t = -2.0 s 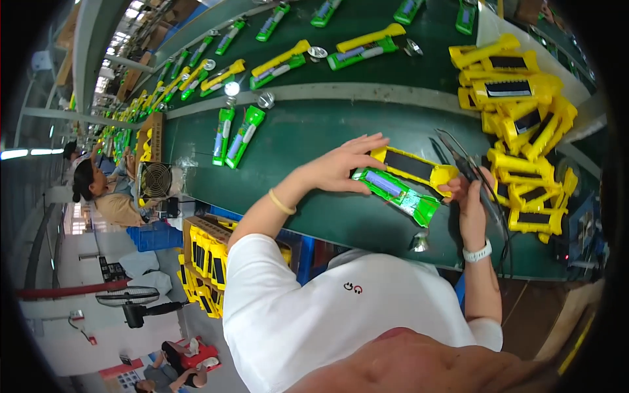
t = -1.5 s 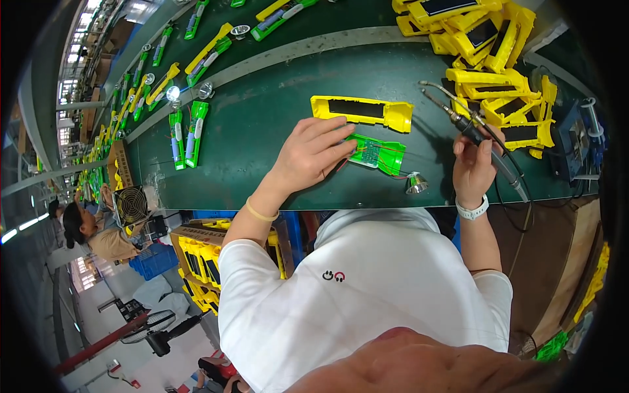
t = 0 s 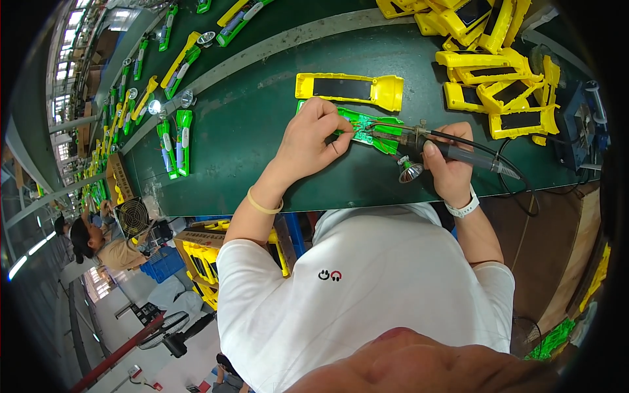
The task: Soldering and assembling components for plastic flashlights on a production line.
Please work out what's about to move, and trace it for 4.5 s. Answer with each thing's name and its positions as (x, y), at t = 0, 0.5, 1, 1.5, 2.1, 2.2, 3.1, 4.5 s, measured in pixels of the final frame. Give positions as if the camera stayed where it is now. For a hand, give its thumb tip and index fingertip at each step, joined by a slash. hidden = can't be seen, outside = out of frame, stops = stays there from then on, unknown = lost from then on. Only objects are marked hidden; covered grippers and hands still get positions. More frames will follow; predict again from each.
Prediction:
soldering iron with solder feed tube: (442, 149) (443, 147) (449, 146) (453, 145) (451, 149) (450, 149) (478, 138) (453, 108)
left hand: (345, 138)/(344, 132) (344, 135)/(345, 130) (344, 135)/(344, 128) (316, 146)/(312, 134) (343, 137)/(359, 131) (343, 139)/(359, 132) (370, 138)/(375, 127) (360, 109)/(369, 103)
right hand: (424, 147)/(439, 139) (424, 145)/(439, 138) (435, 141)/(448, 133) (438, 140)/(451, 132) (432, 145)/(446, 136) (430, 146)/(443, 139) (479, 134)/(483, 129) (437, 106)/(448, 98)

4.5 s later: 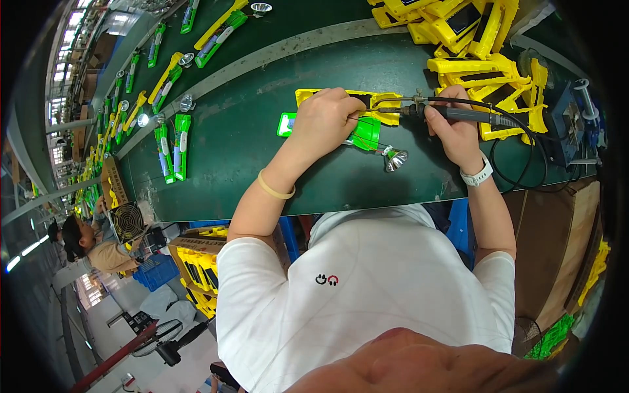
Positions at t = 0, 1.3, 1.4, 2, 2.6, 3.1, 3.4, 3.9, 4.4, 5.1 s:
soldering iron with solder feed tube: (442, 113) (443, 102) (443, 102) (449, 108) (449, 114) (463, 141) (454, 142) (462, 142) (464, 139) (472, 128)
yellow flashlight shell with solar panel: (350, 102) (361, 114) (361, 114) (363, 109) (368, 114) stops
left hand: (353, 115)/(361, 110) (370, 129)/(371, 121) (370, 129)/(371, 120) (346, 140)/(340, 119) (372, 129)/(375, 123) (373, 129)/(376, 124) (373, 128)/(374, 125) (377, 125)/(377, 122) (382, 123)/(380, 119) (383, 123)/(380, 118)
right hand: (427, 112)/(437, 104) (434, 97)/(433, 93) (434, 97)/(432, 93) (439, 107)/(445, 99) (440, 112)/(446, 101) (454, 138)/(465, 132) (436, 141)/(449, 134) (444, 138)/(455, 132) (450, 134)/(462, 128) (464, 125)/(472, 116)

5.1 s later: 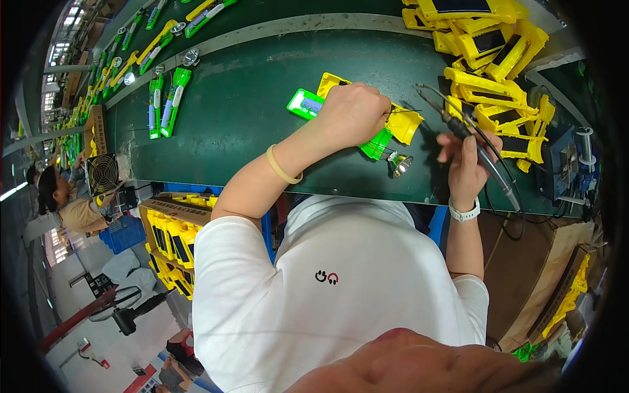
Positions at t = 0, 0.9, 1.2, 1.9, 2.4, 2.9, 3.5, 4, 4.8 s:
soldering iron with solder feed tube: (472, 141) (459, 127) (454, 122) (451, 127) (399, 116) (463, 138) (525, 117) (464, 75) (414, 105)
yellow flashlight shell with solar panel: (371, 105) (370, 105) (369, 105) (362, 104) (362, 104) (367, 106) (366, 106) (349, 114) outside
green flashlight body with battery and reflector: (342, 123) (342, 123) (342, 123) (342, 123) (342, 123) (342, 123) (342, 123) (335, 131) outside
yellow flashlight shell with solar panel: hidden hidden hidden hidden hidden hidden (477, 86) (380, 91) (371, 101)
left hand: (381, 117)/(380, 113) (380, 117)/(378, 113) (380, 120)/(379, 114) (328, 97)/(330, 93) (327, 98)/(328, 94) (327, 95)/(329, 91) (326, 95)/(327, 90) (322, 130)/(329, 103) (262, 11)/outside

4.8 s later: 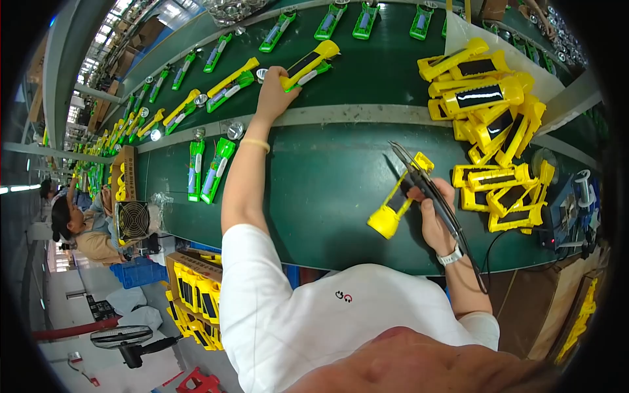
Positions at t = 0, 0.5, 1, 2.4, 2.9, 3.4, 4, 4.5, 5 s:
soldering iron with solder feed tube: (434, 198) (448, 190) (457, 177) (476, 226) (476, 229) (466, 234) (470, 232) stops
yellow flashlight shell with solar panel: (308, 65) (336, 76) stops
yellow flashlight shell with solar panel: (399, 196) (421, 191) (406, 186) (410, 177) stops
green flashlight body with battery and reflector: (329, 22) (335, 15) (366, 180) (408, 206) stops
left hand: (301, 91)/(285, 75) (334, 34)/(314, 21) (336, 165)/(358, 149) (395, 207)/(401, 196) (400, 204)/(405, 199) (398, 210)/(401, 205) (399, 209)/(401, 205) (382, 211)/(380, 203) (396, 212)/(408, 210)
right hand: (426, 200)/(432, 181) (441, 200)/(445, 182) (448, 172)/(446, 159) (470, 220)/(476, 215) (472, 226)/(477, 222) (453, 230)/(464, 226) (458, 227)/(467, 223) (470, 229)/(477, 226) (463, 226)/(471, 223)

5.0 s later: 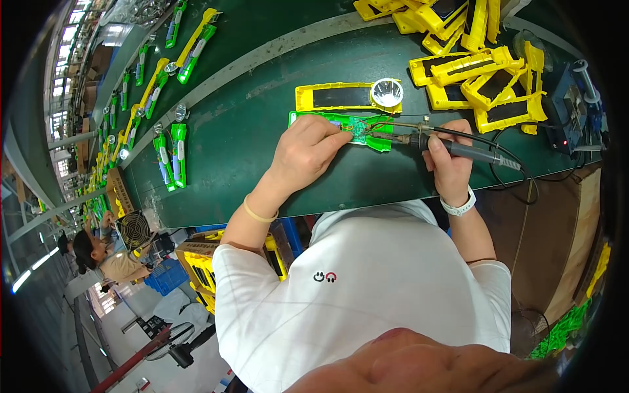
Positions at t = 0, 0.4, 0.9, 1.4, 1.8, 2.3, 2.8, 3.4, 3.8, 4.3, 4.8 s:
soldering iron with solder feed tube: (447, 147) (441, 148) (468, 136) (435, 93) (463, 148) (470, 108) (450, 92) (448, 92) (447, 87) (442, 85) (473, 135)
yellow flashlight shell with solar panel: (347, 97) (347, 97) (347, 97) (347, 97) (347, 97) (366, 93) (367, 93) (367, 92) (369, 90) (362, 94) (359, 105)
left hand: (337, 143)/(348, 136) (337, 145)/(351, 139) (341, 143)/(354, 137) (374, 120)/(372, 114) (379, 121)/(378, 110) (371, 129)/(373, 115) (374, 158)/(367, 126) (383, 156)/(383, 140) (386, 153)/(373, 148) (377, 111)/(378, 106) (370, 117)/(371, 113)
right hand: (430, 140)/(443, 134) (421, 143)/(435, 135) (460, 129)/(466, 123) (397, 85)/(405, 65) (453, 146)/(460, 133) (461, 104)/(466, 88) (439, 84)/(444, 72) (433, 86)/(440, 72) (434, 83)/(439, 70) (427, 80)/(431, 69) (463, 129)/(470, 121)

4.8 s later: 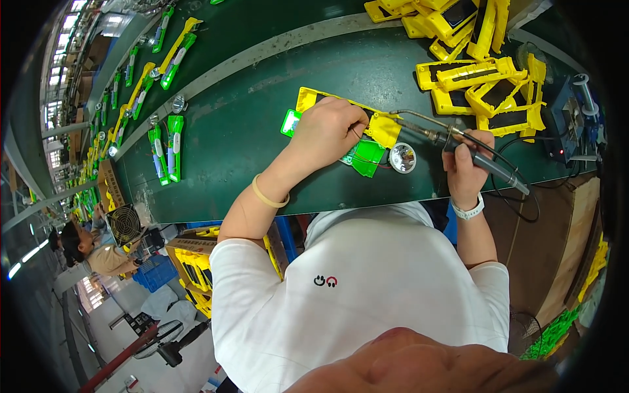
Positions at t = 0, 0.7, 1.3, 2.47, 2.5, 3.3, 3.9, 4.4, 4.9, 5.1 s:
soldering iron with solder feed tube: (467, 151) (455, 152) (440, 115) (443, 117) (434, 116) (396, 112) (535, 149) (521, 94) (464, 101) (452, 109)
yellow flashlight shell with solar panel: (350, 113) (355, 112) (357, 111) (355, 105) (355, 105) (355, 105) (337, 111) (339, 113) (256, 57) (229, 8)
green flashlight body with battery and reflector: (336, 142) (336, 142) (336, 142) (336, 142) (336, 142) (336, 142) (336, 142) (336, 142) (243, 70) (224, 17)
yellow flashlight shell with solar panel: hidden hidden hidden hidden hidden hidden hidden (456, 77) (366, 84) (367, 88)
left hand: (360, 126)/(362, 123) (362, 126)/(363, 124) (365, 125)/(366, 119) (327, 109)/(327, 106) (322, 107)/(322, 103) (311, 106)/(309, 102) (294, 110)/(293, 105) (302, 109)/(305, 97) (245, 87)/(231, 70) (226, 35)/(213, 21)
right hand: (456, 145)/(465, 137) (434, 146)/(446, 139) (424, 109)/(430, 100) (429, 111)/(442, 101) (416, 112)/(432, 101) (378, 111)/(392, 102) (526, 144)/(538, 129) (493, 74)/(512, 44) (460, 108)/(465, 86) (457, 129)/(459, 105)

